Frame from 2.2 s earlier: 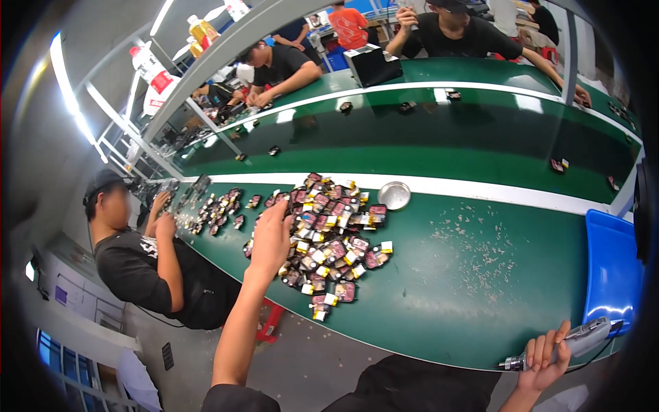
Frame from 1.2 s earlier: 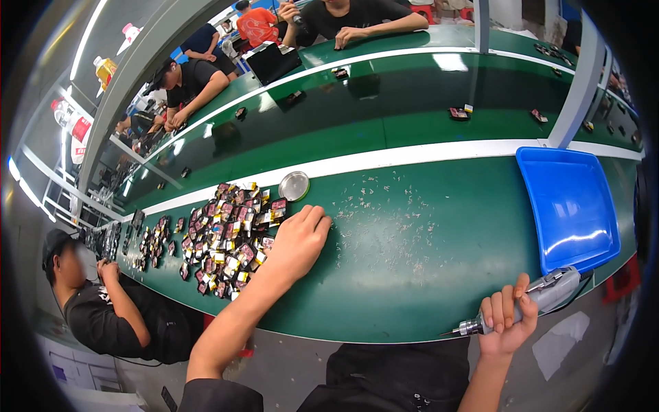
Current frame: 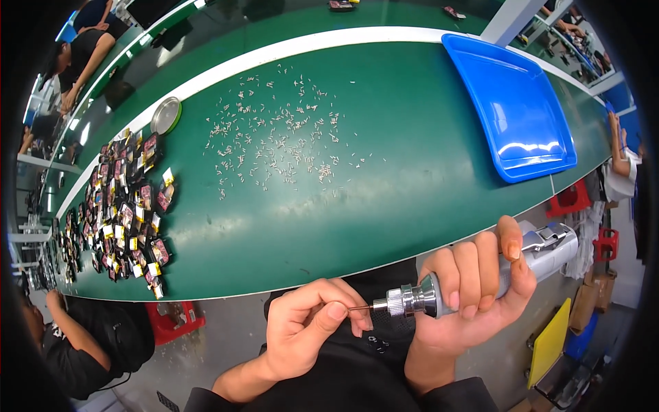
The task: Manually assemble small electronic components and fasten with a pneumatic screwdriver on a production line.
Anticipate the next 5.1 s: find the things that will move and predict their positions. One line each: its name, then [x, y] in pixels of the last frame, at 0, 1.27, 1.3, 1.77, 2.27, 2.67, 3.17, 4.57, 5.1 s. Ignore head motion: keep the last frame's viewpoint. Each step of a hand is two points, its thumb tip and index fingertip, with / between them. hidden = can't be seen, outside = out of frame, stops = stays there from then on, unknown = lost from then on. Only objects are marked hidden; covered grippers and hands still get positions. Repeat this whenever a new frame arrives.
silver pneumatic screwdriver: [484, 276] [484, 231] [482, 231] [484, 219] [484, 221] [494, 264] [467, 271] [530, 200] [534, 204]
small black and pink component: [343, 4] [343, 4] [343, 4] [308, 15] [342, 17] [426, 228] [429, 234] [435, 237] [438, 240]
left hand: [338, 304]/[358, 312] [278, 206]/[274, 209] [273, 195]/[264, 204] [309, 29]/[295, 15] [323, 33]/[338, 17] [385, 238]/[420, 209] [397, 243]/[420, 215] [396, 260]/[407, 236] [399, 265]/[410, 240]
right hand: [527, 252]/[512, 250] [493, 218]/[486, 218] [490, 216]/[482, 216] [478, 216]/[466, 215] [476, 217]/[467, 217] [480, 262]/[475, 261] [444, 274]/[438, 270] [552, 189]/[537, 200] [535, 206]/[525, 213]

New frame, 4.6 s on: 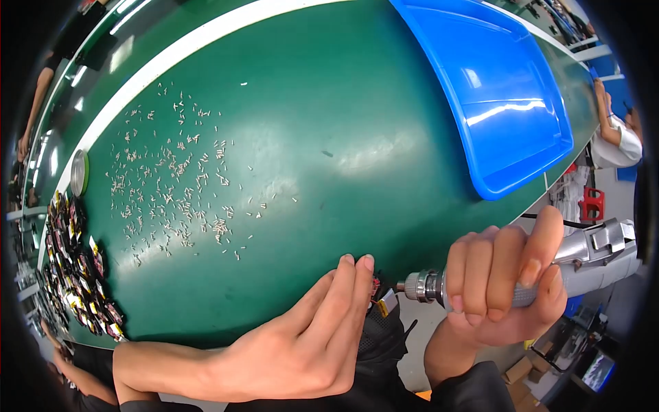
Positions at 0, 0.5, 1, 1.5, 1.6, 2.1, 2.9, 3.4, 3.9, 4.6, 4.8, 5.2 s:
silver pneumatic screwdriver: [520, 273] [521, 306] [536, 295] [458, 259] [457, 258] [459, 264] [450, 376] [442, 394] [453, 368] [451, 275] [454, 273] [457, 276]
small black and pink component: outside outside outside outside outside outside outside outside outside outside outside [250, 33]
left hand: [333, 312]/[344, 284] [338, 316]/[348, 290] [326, 319]/[334, 299] [61, 267]/[46, 251] [78, 265]/[62, 247] [123, 219]/[119, 211] [244, 376]/[269, 376] [268, 383]/[287, 385] [299, 364]/[307, 360] [182, 43]/[164, 20] [190, 29]/[179, 6] [227, 91]/[260, 41]
right hand: [559, 266]/[530, 269] [519, 328]/[505, 306] [532, 321]/[523, 291] [466, 248]/[454, 243] [465, 242]/[455, 238] [465, 246]/[456, 244] [505, 349]/[488, 353] [499, 378]/[481, 382] [503, 350]/[485, 355] [458, 253]/[444, 256] [458, 258]/[442, 258] [453, 269]/[439, 271]

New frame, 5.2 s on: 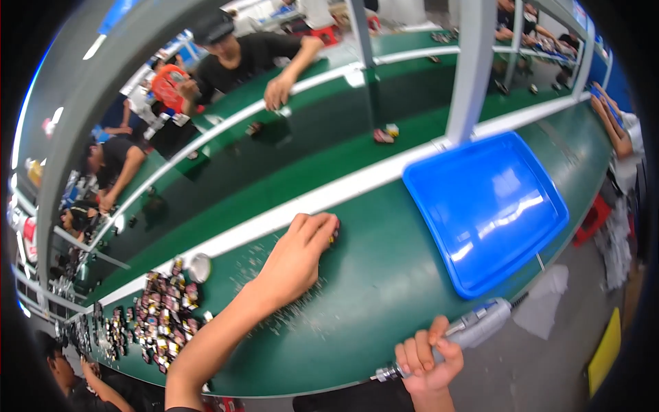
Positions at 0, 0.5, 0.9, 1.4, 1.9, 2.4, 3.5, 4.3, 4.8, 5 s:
silver pneumatic screwdriver: [448, 343] [449, 370] [444, 365] [450, 360] [488, 326] [466, 318] [481, 341] [485, 331] [477, 320] [469, 319]
small black and pink component: [334, 231] [412, 349] [410, 349] [409, 346] [411, 350] [413, 352] stops
left hand: [318, 246]/[335, 219] [386, 364]/[408, 339] [386, 362]/[404, 342] [383, 366]/[403, 342] [389, 360]/[396, 348] [391, 361]/[397, 350] [396, 368]/[404, 344] [398, 371]/[401, 348] [397, 365]/[401, 346] [398, 364]/[401, 345]
right hand: [445, 339]/[436, 341] [442, 371]/[434, 371] [429, 368]/[422, 367] [434, 367]/[425, 366] [503, 319]/[493, 323] [480, 308]/[473, 312] [505, 330]/[501, 337] [510, 317]/[502, 324] [495, 305]/[484, 310] [483, 311]/[476, 315]

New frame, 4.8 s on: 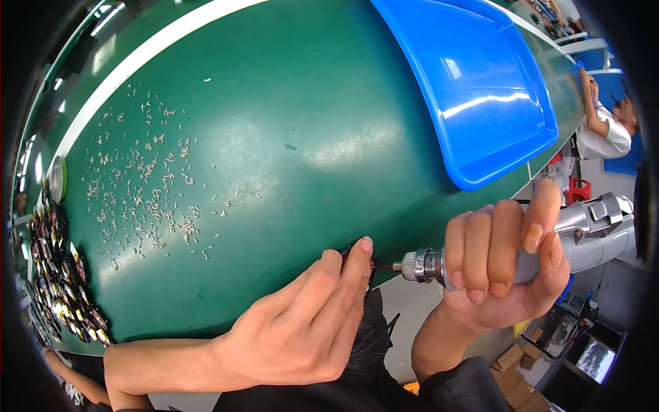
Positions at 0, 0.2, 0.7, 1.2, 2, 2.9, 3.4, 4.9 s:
silver pneumatic screwdriver: [520, 252] [520, 253] [530, 258] [527, 245] [542, 271] [531, 266] [457, 225] [463, 233]
small black and pink component: [368, 267] [368, 267] [368, 267] [368, 265] [364, 272] [207, 266] hidden hidden
left hand: [341, 297]/[348, 268] [343, 295]/[347, 265] [342, 296]/[349, 265] [338, 290]/[343, 269] [331, 294]/[338, 269] [221, 297]/[197, 279] [47, 269]/[34, 258] [76, 204]/[70, 199]
right hand: [562, 235]/[534, 236] [561, 248]/[530, 246] [544, 258]/[514, 246] [551, 240]/[517, 238] [472, 283]/[465, 275] [532, 251]/[523, 232] [465, 201]/[454, 195] [470, 217]/[458, 214]

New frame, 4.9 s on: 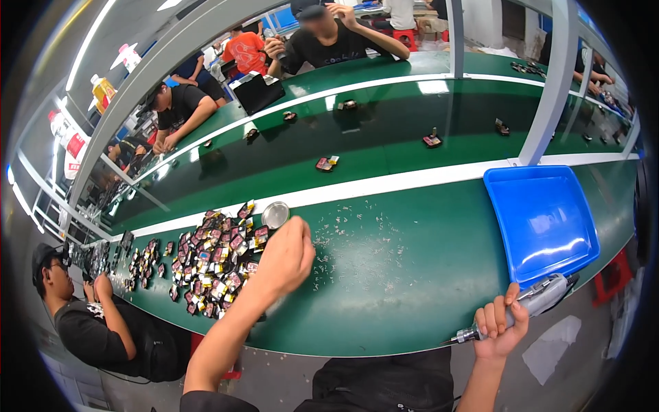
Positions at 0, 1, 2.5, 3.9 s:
silver pneumatic screwdriver: [514, 310] [483, 350] [496, 322] [482, 356]
small black and pink component: [326, 163] [326, 163] [292, 170] [460, 321]
left hand: [307, 239]/[304, 234] [387, 359]/[395, 367] [292, 173]/[286, 164] [424, 351]/[444, 330]
right hand: [518, 301]/[512, 300] [508, 339]/[499, 339] [501, 312]/[496, 313] [460, 360]/[455, 356]

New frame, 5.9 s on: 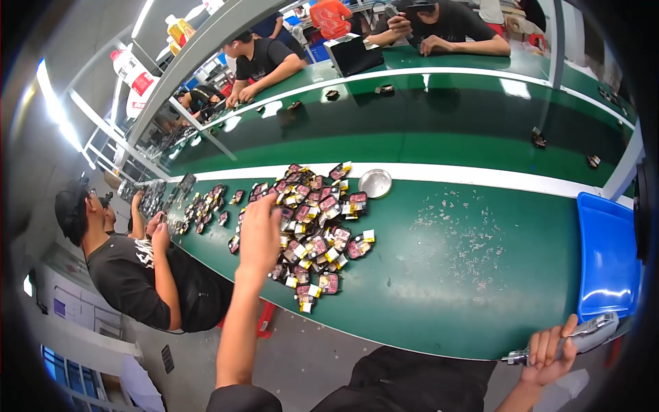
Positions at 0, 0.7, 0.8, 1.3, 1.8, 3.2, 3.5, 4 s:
silver pneumatic screwdriver: [564, 342] [558, 347] [558, 345] [562, 353] [559, 348] [557, 379] [555, 384] [563, 366]
left hand: [276, 213]/[274, 199] [420, 204]/[423, 197] [416, 203]/[419, 199] [431, 226]/[428, 218] [421, 205]/[424, 197] [474, 368]/[475, 375] [475, 371]/[470, 375] [498, 343]/[510, 324]
right hand: [568, 339]/[565, 332] [563, 343]/[558, 339] [563, 342]/[558, 337] [566, 341]/[563, 337] [568, 340]/[564, 337] [575, 373]/[572, 370] [574, 378]/[569, 375] [574, 358]/[572, 354]

